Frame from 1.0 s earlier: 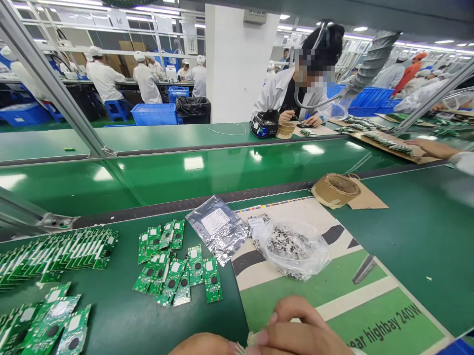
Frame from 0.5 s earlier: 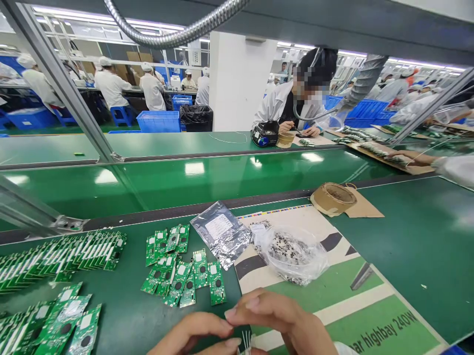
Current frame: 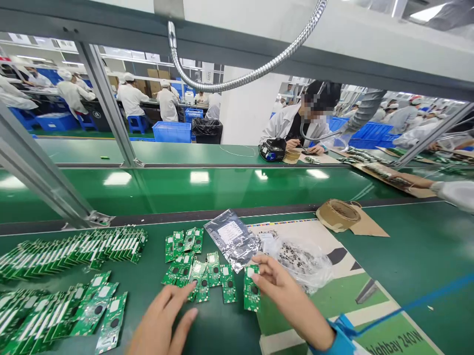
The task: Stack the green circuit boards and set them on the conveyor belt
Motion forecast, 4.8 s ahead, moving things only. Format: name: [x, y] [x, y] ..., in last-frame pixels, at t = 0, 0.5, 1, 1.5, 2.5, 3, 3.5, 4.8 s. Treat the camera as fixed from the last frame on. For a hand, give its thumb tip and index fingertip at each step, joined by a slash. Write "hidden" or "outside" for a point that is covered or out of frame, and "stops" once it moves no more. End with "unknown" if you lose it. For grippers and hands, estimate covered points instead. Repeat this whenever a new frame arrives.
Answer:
stack of green circuit boards: [252, 288] [228, 291] [229, 288] [240, 281] [222, 269] [199, 281] [197, 279] [212, 263]
right hand: [248, 274]/[246, 267] [208, 254]/[213, 244] [226, 263]/[229, 256] [234, 278]/[239, 284] [218, 260]/[224, 249] [198, 278]/[205, 261] [194, 279]/[200, 261] [219, 274]/[219, 247]

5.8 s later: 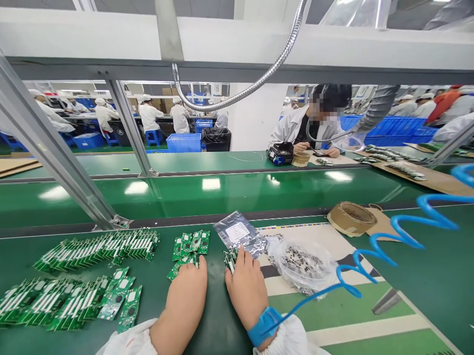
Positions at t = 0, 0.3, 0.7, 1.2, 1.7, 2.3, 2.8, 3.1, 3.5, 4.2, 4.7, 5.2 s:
stack of green circuit boards: [231, 259] [229, 260] [222, 266] [222, 273] [225, 271] [224, 271] [227, 268] [227, 269] [228, 268] [222, 273] stops
small bunch of green circuit boards: [192, 262] [204, 270] [211, 280] hidden hidden hidden hidden hidden hidden hidden hidden hidden
green circuit board: [176, 270] [176, 270] [176, 270] [176, 270] [190, 264] [210, 268] hidden hidden hidden hidden hidden hidden
small bunch of green circuit boards: [199, 242] [199, 242] [199, 242] [199, 242] [199, 242] [199, 242] [205, 236] [203, 233] [205, 275] hidden hidden hidden
green circuit board: [186, 243] [186, 243] [186, 243] [186, 243] [186, 243] [186, 243] [186, 243] [186, 243] [186, 243] [189, 247] [189, 250] [205, 289]
left hand: [200, 276]/[201, 262] [205, 277]/[204, 262] [207, 286]/[206, 265] [204, 297]/[211, 266] [189, 285]/[188, 272] [214, 298]/[213, 290] [211, 244]/[207, 232] [213, 245]/[209, 238] [210, 278]/[206, 269] [193, 248]/[193, 238] [192, 253]/[193, 240] [200, 276]/[202, 266]
right hand: [233, 269]/[239, 248] [232, 269]/[240, 248] [223, 273]/[234, 253] [218, 285]/[234, 253] [228, 282]/[238, 252] [221, 277]/[238, 252] [229, 281]/[243, 253] [230, 281]/[243, 253] [230, 280]/[243, 253] [220, 285]/[240, 254] stops

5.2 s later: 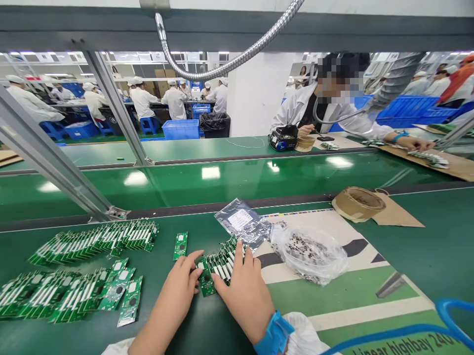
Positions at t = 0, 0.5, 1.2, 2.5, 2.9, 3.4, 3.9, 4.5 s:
green circuit board: [180, 247] [180, 247] [180, 242] [193, 283] hidden hidden hidden hidden
left hand: [200, 265]/[202, 255] [206, 263]/[203, 262] [192, 250]/[189, 250] [197, 278]/[199, 264] [187, 281]/[197, 257] [230, 286]/[215, 252] [225, 283]/[219, 245] [228, 270]/[220, 235]
right hand: [221, 272]/[240, 242] [217, 272]/[240, 242] [217, 278]/[237, 242] [205, 291]/[231, 245] [211, 288]/[226, 247] [231, 256]/[234, 235] [224, 255]/[222, 238] [223, 248]/[226, 229]

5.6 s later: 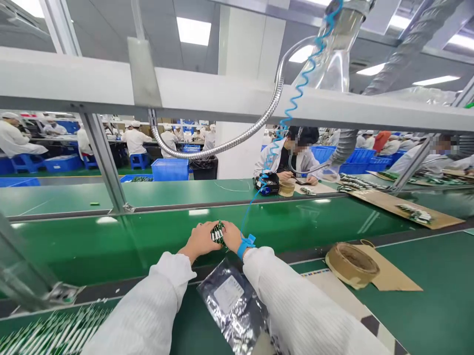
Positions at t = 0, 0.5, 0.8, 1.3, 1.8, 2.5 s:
stack of green circuit boards: [218, 234] [225, 232] [236, 234] [236, 232] [250, 234] [250, 234]
left hand: [220, 237]/[219, 226] [223, 237]/[225, 221] [236, 236]/[238, 225] [242, 231]/[243, 220] [202, 231]/[203, 224] outside

